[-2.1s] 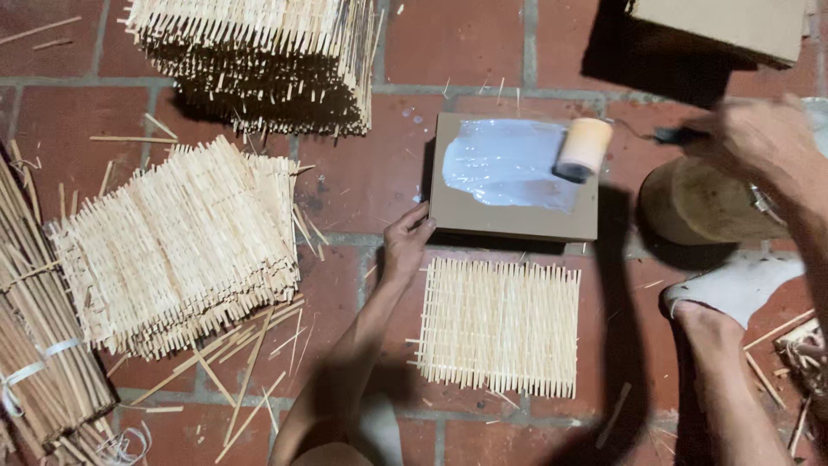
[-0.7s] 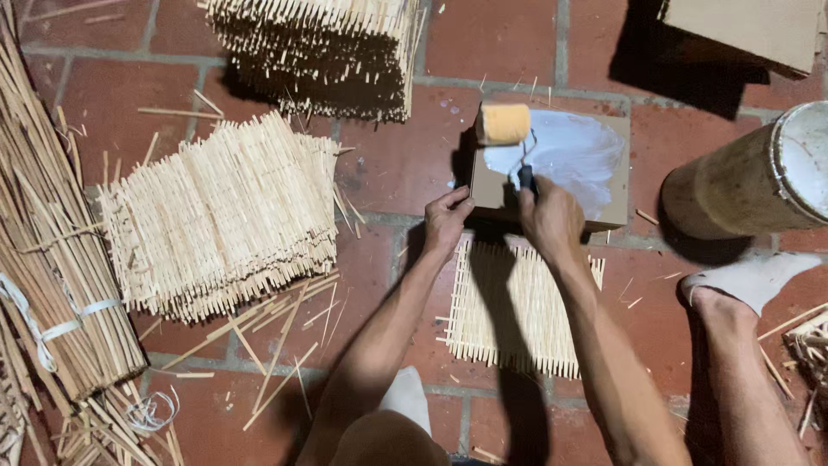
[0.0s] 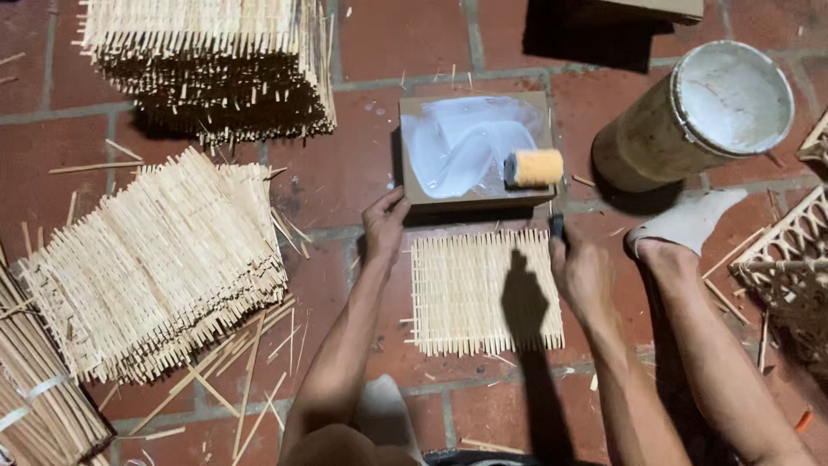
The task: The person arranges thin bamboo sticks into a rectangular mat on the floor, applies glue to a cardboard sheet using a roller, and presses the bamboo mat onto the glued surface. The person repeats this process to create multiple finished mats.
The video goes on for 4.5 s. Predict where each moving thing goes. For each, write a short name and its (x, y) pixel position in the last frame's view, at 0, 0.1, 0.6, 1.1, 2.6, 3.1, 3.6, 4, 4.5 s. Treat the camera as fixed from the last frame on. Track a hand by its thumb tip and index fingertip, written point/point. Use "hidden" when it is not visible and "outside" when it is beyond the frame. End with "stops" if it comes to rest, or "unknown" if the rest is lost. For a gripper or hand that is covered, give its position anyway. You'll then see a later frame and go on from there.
glue roller with orange head: (536, 168) (537, 141) (447, 172) (545, 178) (462, 136) (522, 112) (419, 109) (499, 101) (749, 48)
left hand: (410, 196)/(404, 184) (408, 198)/(403, 185) (399, 195)/(397, 182) (395, 253)/(399, 238) (478, 306)/(470, 279) (475, 312)/(467, 286) (477, 312)/(468, 286) (474, 314)/(466, 289) (462, 306)/(456, 281)
right hand: (556, 237)/(560, 221) (553, 203)/(554, 196) (539, 180)/(535, 162) (638, 180)/(630, 154) (535, 132)/(533, 107) (593, 94)/(588, 70) (487, 97)/(489, 80) (571, 91)/(568, 62) (758, 168)/(768, 140)

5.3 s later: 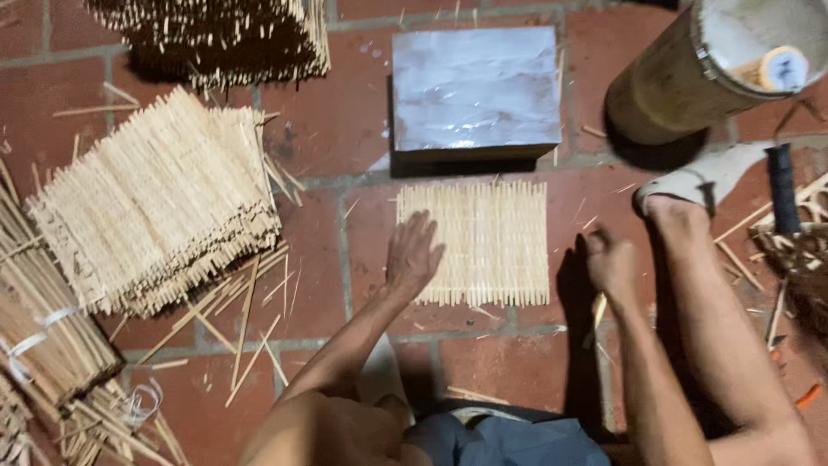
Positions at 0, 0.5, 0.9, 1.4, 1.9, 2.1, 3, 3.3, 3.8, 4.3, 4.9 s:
brown cardboard sheet: (476, 88) (476, 88) (476, 88) (480, 81) (484, 215) (462, 248) (458, 239) (465, 239) (475, 235) stops
left hand: (439, 249)/(429, 224) (390, 247)/(384, 229) (375, 103)/(391, 119) (383, 76)/(390, 101) (365, 212)/(368, 213) (376, 262)/(371, 242) (380, 256)/(386, 245) (386, 257)/(396, 243) (400, 254)/(412, 240) (404, 250)/(411, 234) (451, 271)/(446, 253)
right hand: (593, 236)/(596, 225) (546, 241)/(550, 232) (590, 99)/(586, 98) (571, 83)/(560, 92) (585, 219)/(564, 216) (525, 260)/(525, 253) (513, 257)/(515, 250) (527, 259)/(527, 242) (551, 251)/(549, 229) (550, 249)/(545, 229) (537, 244)/(544, 240)

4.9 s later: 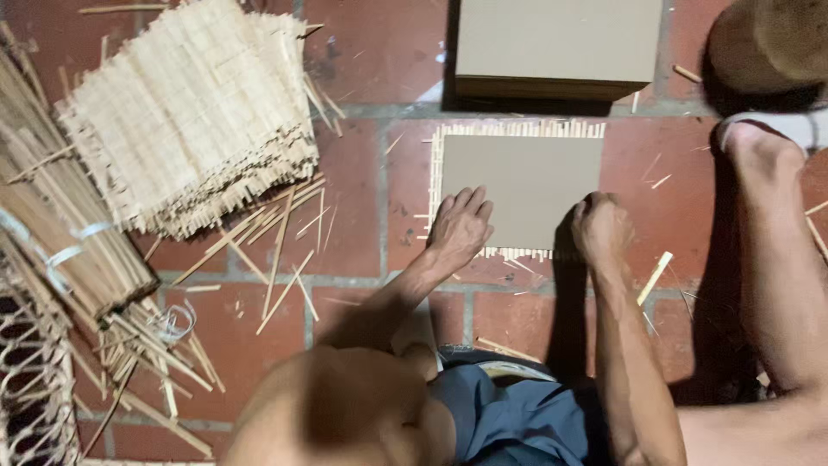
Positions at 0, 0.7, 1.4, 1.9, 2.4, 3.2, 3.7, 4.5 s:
brown cardboard sheet: (520, 192) (518, 193) (437, 182) (447, 153) hidden hidden hidden hidden
woven bamboo mat: (517, 189) (516, 189) (436, 183) (445, 150) (328, 8) outside outside outside
left hand: (488, 226)/(485, 207) (474, 228)/(471, 204) (388, 157)/(436, 145) (285, 132)/(343, 115) (217, 39)/(231, 25) outside outside (299, 93)/(298, 101)
right hand: (583, 206)/(591, 203) (583, 193)/(587, 196) (544, 262)/(569, 229) (554, 188)/(558, 164) (455, 10)/outside outside outside outside

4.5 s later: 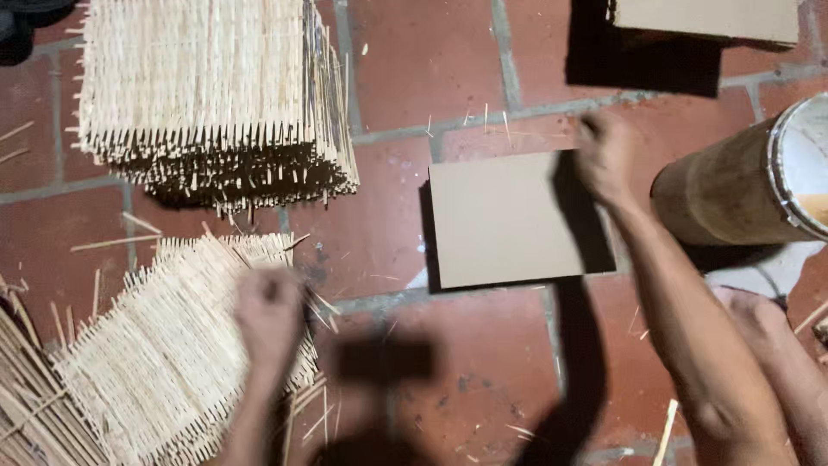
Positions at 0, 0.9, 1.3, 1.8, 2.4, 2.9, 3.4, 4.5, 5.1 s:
woven bamboo mat: (181, 356) (199, 319) (196, 318) (192, 328) (147, 309) (497, 338) (527, 386) stops
woven bamboo mat: hidden hidden hidden hidden hidden (143, 321) (182, 334) stops
flat bamboo stick tool: (665, 432) (665, 432) (665, 432) (665, 432) (665, 432) (665, 432) (655, 385) (608, 320) (608, 319)
left hand: (290, 279)/(290, 285) (163, 361)/(159, 348) (182, 350)/(170, 343) (197, 346)/(185, 342) (139, 365)/(110, 372) (157, 383)/(74, 420) (365, 367)/(331, 346) (567, 425)/(576, 374) (570, 419)/(575, 368)
right hand: (579, 127)/(579, 122) (606, 317)/(606, 311) (603, 320)/(598, 307) (295, 255)/(303, 249) (251, 298)/(242, 280) (571, 344)/(572, 321) (629, 382)/(646, 391) (579, 301)/(575, 295) (580, 297)/(574, 288)

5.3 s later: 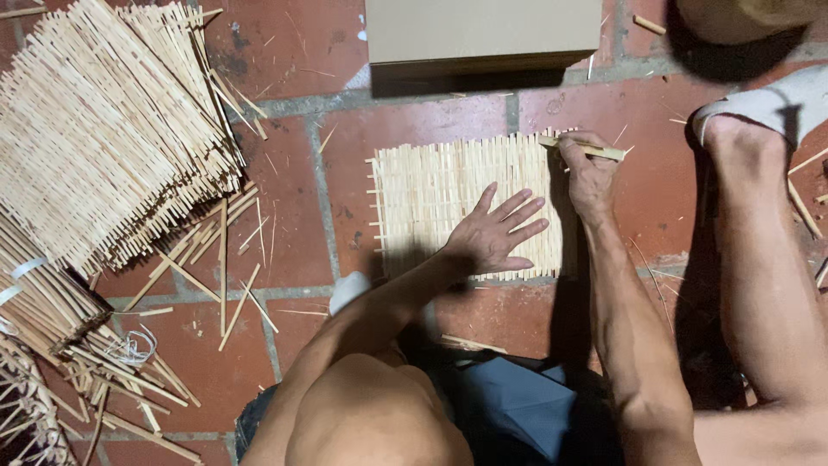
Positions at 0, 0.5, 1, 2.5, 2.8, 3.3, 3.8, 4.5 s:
flat bamboo stick tool: (585, 148) (573, 150) (564, 153) (501, 151) (511, 153) (478, 154) (483, 154) (458, 157)
left hand: (530, 269)/(544, 221) (532, 265)/(545, 216) (531, 270)/(542, 222) (498, 249)/(493, 201) (502, 257)/(500, 205) (494, 249)/(479, 218) (498, 253)/(487, 216) (485, 254)/(467, 241)
right hand: (563, 142)/(560, 139) (556, 138)/(554, 131) (547, 144)/(542, 144) (495, 139)/(492, 132) (504, 145)/(500, 145) (475, 142)/(473, 135) (478, 145)/(473, 143) (455, 149)/(451, 145)

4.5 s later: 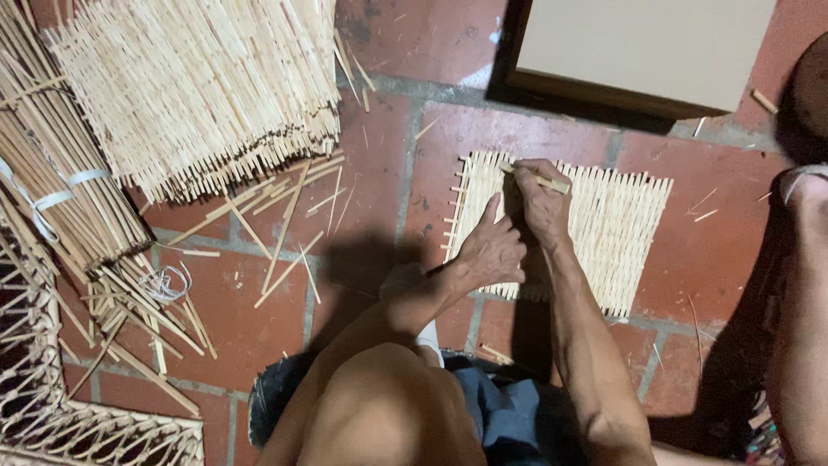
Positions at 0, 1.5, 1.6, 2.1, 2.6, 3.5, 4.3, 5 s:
flat bamboo stick tool: (537, 179) (637, 220) (643, 215) (672, 202) (632, 173) (653, 167) (598, 326) (587, 271)
left hand: (521, 277)/(505, 260) (566, 302)/(592, 258) (567, 303)/(597, 256) (584, 300)/(620, 252) (570, 296)/(560, 265) (576, 299)/(584, 258) (543, 270)/(569, 252) (544, 276)/(573, 258)
right hand: (522, 170)/(517, 164) (628, 207)/(622, 201) (632, 202)/(627, 195) (658, 191)/(649, 197) (614, 195)/(626, 201) (624, 172)/(638, 183) (600, 329)/(596, 330) (568, 294)/(569, 293)

